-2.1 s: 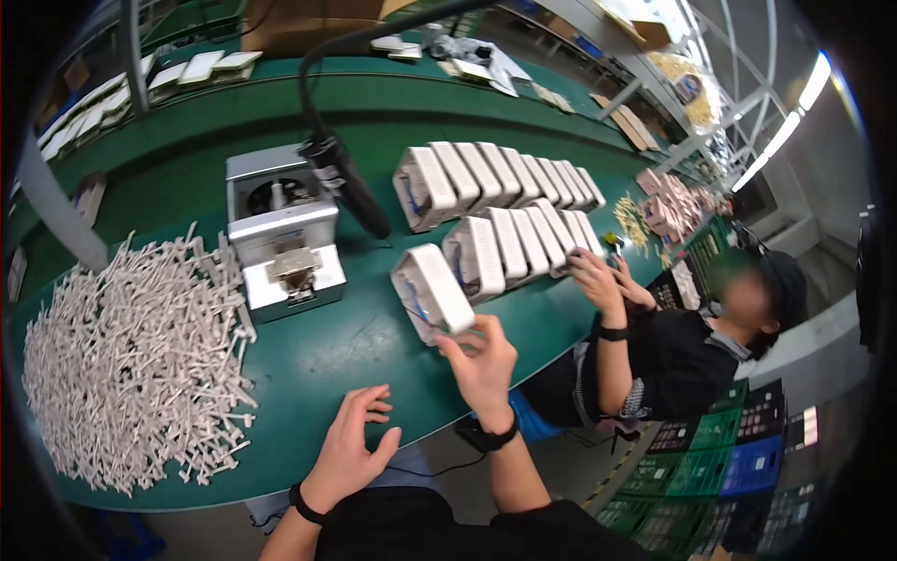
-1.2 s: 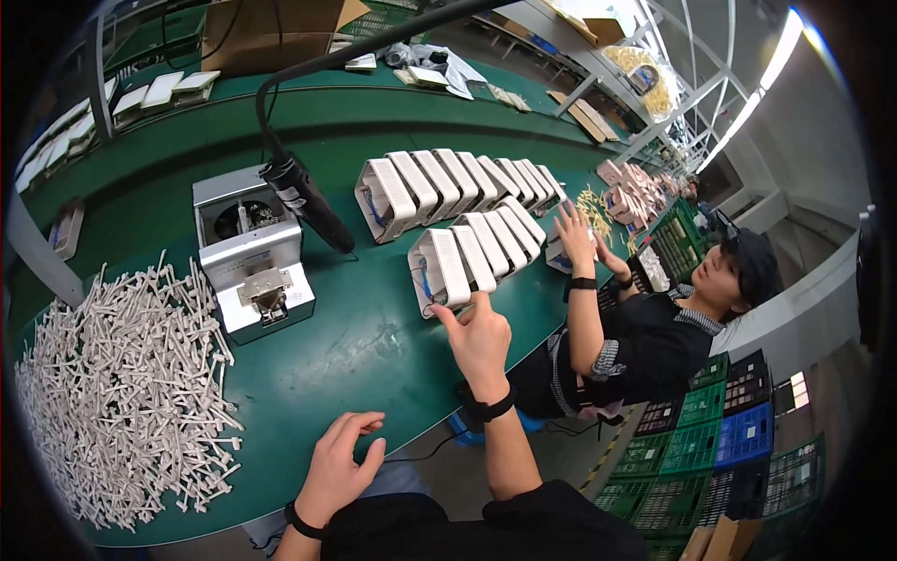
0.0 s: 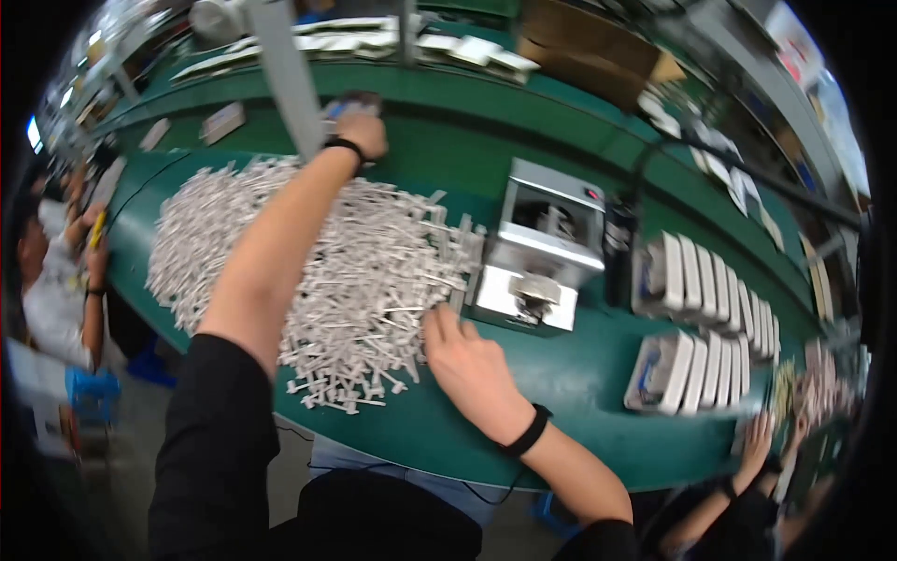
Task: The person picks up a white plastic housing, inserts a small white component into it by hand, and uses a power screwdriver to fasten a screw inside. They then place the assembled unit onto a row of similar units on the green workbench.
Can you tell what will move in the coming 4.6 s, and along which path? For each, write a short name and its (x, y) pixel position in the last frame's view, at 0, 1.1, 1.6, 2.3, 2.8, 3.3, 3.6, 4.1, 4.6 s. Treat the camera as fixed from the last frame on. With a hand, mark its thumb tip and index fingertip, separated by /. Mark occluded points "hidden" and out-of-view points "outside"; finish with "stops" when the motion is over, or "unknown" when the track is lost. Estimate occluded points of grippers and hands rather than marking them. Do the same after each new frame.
white plastic housing: (353, 111) (348, 258) (410, 388) (450, 447) (436, 432) stops
black power screwdriver: (619, 250) (619, 250) (619, 250) (619, 250) (642, 288) (613, 290) (514, 430) (415, 442) (423, 424)
small white plastic pin: hidden (480, 366) (457, 415) hidden hidden hidden hidden hidden hidden
left hand: (378, 138)/(370, 135) (296, 222)/(389, 206) (392, 373)/(449, 356) (462, 461)/(459, 369) (447, 472)/(423, 376) (450, 469)/(420, 368) (451, 468)/(430, 376) (449, 471)/(434, 381) (448, 468)/(439, 389)
right hand: (446, 350)/(441, 328) (477, 399)/(475, 384) (462, 422)/(464, 414) (641, 256)/(650, 230) (639, 261)/(641, 251) (638, 253)/(622, 236) (602, 489)/(597, 397) (443, 500)/(469, 429) (437, 455)/(467, 399)

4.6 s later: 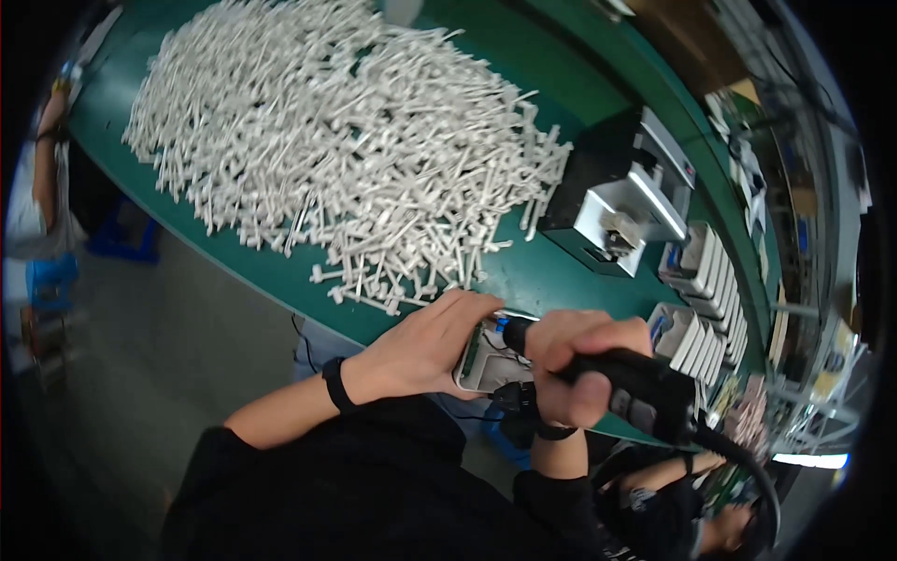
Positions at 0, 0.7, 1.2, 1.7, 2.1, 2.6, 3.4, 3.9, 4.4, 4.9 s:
white plastic housing: (496, 355) (515, 326) (566, 346) (648, 319) (644, 315) (661, 299) hidden hidden hidden hidden
white plastic housing: outside outside outside outside outside (324, 11) (440, 289) (484, 285) (516, 283) (521, 344)
black power screwdriver: (605, 373) (699, 203) (702, 216) stops
left hand: (484, 393)/(502, 309) (508, 340)/(518, 281) (553, 367)/(563, 288) (529, 344)/(574, 267) outside outside (410, 274)/(476, 262) (534, 310)/(564, 326) (516, 296)/(549, 310) (510, 314)/(545, 329)
right hand: (590, 402)/(595, 342) (698, 196)/(718, 176) (561, 383)/(590, 358) (618, 347)/(673, 338) (607, 362)/(641, 333) (634, 346)/(668, 320) (553, 266)/(559, 263) (569, 371)/(573, 361) (564, 371)/(564, 366) (543, 389)/(544, 384)

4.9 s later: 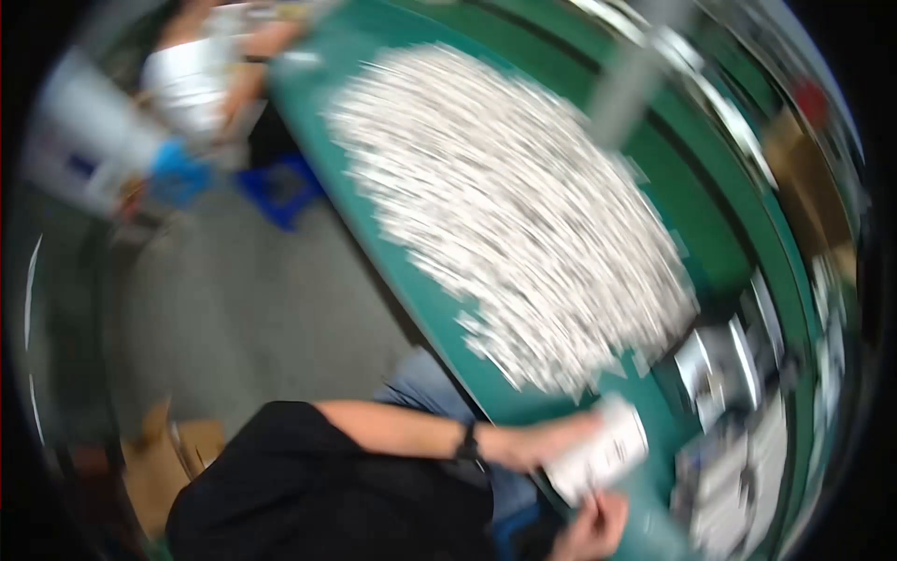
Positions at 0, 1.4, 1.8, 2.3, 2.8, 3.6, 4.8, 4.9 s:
white plastic housing: (596, 449) (628, 403) (629, 390) (624, 393) (613, 417) hidden (577, 465) (579, 468)
black power screwdriver: (777, 383) (777, 383) (777, 383) (777, 383) (777, 383) (777, 383) (784, 438) (779, 433)
left hand: (598, 421)/(617, 447) (615, 415)/(629, 445) (614, 405)/(633, 430) (619, 407)/(634, 438) (613, 436)/(626, 460) (579, 532)/(631, 479) (545, 483)/(603, 412) (546, 484)/(604, 413)
right hand: (590, 496)/(594, 492) (601, 482)/(602, 483) (605, 471)/(606, 471) (608, 460)/(629, 445) (589, 470)/(605, 463) (697, 475)/(727, 465) (793, 405)/(801, 407) (792, 397)/(798, 400)

